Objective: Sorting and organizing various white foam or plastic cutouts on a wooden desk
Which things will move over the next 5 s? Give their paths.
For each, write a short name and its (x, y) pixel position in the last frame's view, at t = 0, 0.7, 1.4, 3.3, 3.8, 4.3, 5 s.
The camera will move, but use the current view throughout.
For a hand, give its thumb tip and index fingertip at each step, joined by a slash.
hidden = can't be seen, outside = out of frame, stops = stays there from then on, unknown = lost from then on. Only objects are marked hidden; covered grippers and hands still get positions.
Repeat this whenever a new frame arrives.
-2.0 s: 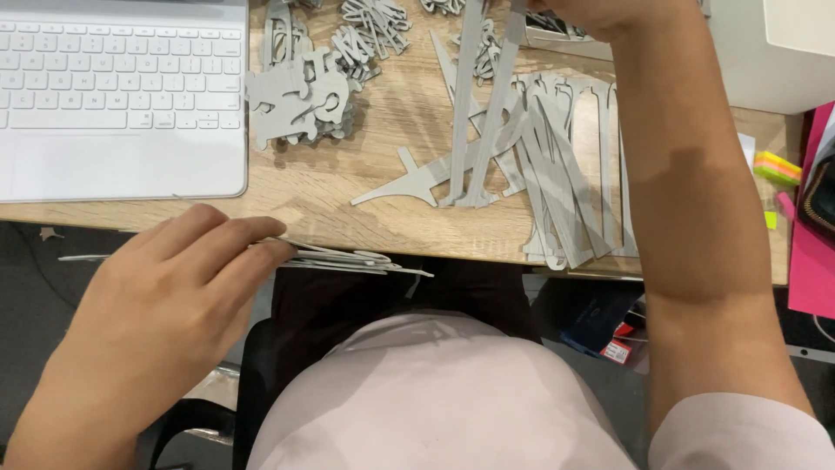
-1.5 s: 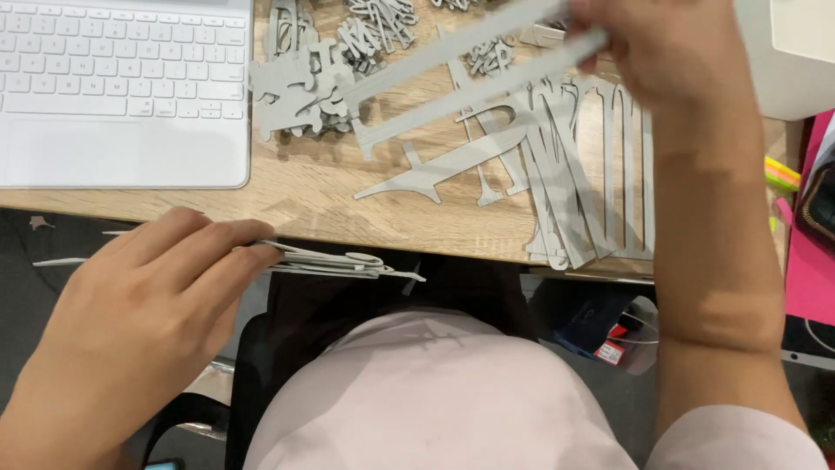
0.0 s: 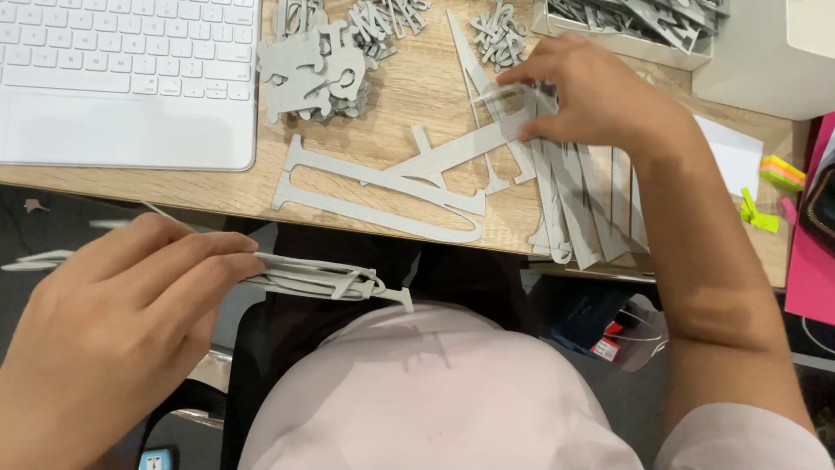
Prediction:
stack of grey letter cutouts: (261, 272) (295, 247) (370, 242) (337, 215) (330, 212) (333, 210) (435, 233)
grey letter U cutout: (378, 196) (378, 196) (378, 196) (352, 208) (348, 202) hidden hidden
grey letter t cutout: (457, 150) (452, 173) (441, 225) hidden hidden hidden hidden
grey letter V cutout: (487, 111) (487, 111) (487, 111) (606, 83) (597, 126) (591, 154) (622, 156)
left hand: (207, 264)/(247, 266) (252, 233)/(297, 237) (347, 238)/(374, 232) (334, 207)/(369, 190) (320, 210)/(352, 201) (353, 250)/(395, 194) (475, 252)/(514, 236)

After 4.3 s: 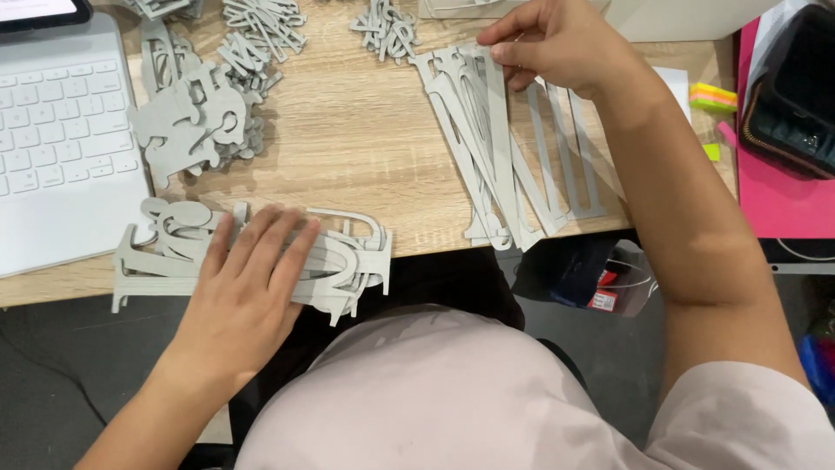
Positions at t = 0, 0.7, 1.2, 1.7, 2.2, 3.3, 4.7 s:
stack of grey letter cutouts: (254, 258) (343, 268) (487, 140) (468, 149) (459, 153) (458, 145) (448, 147)
grey letter V cutout: (500, 137) (517, 139) hidden hidden hidden hidden hidden
left hand: (291, 290)/(313, 227) (395, 273)/(426, 249) (487, 158)/(529, 174) (430, 174)/(494, 168) (441, 181)/(485, 159) (440, 160)/(497, 137) (458, 129)/(485, 103)
right hand: (494, 53)/(485, 44) (638, 107)/(633, 92) (616, 171)/(615, 156) (544, 219)/(538, 208) (533, 222)/(517, 220) (516, 188)/(516, 208) (722, 129)/(725, 122)

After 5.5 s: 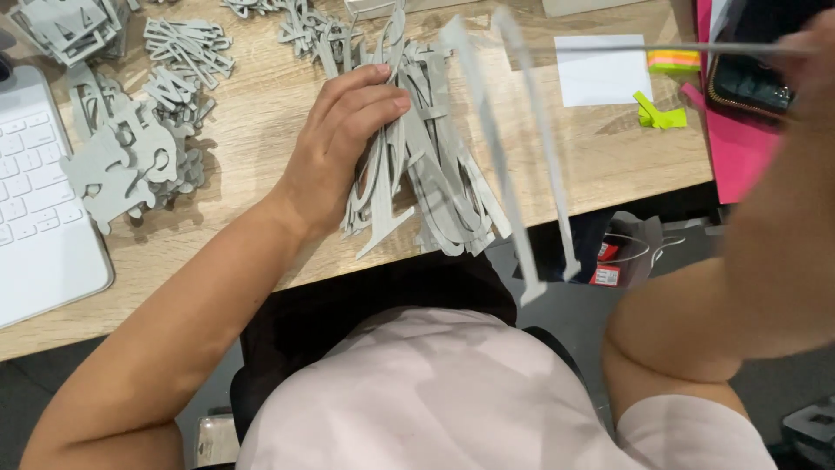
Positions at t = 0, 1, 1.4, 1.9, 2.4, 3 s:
stack of grey letter cutouts: (381, 146) (382, 145) (377, 142) (360, 136) (390, 152) (444, 150)
grey letter m cutout: (522, 150) (448, 162) (442, 166) (447, 157) hidden hidden
left hand: (389, 134)/(405, 101) (380, 127)/(404, 96) (395, 136)/(398, 95) (394, 134)/(374, 87) (390, 133)/(410, 111) (436, 164)/(480, 154)
right hand: (819, 98)/(792, 45) (481, 225)/(465, 202) (403, 115)/(407, 76) (424, 76)/(424, 64) (417, 64)/(410, 63) (518, 30)/(531, 31)

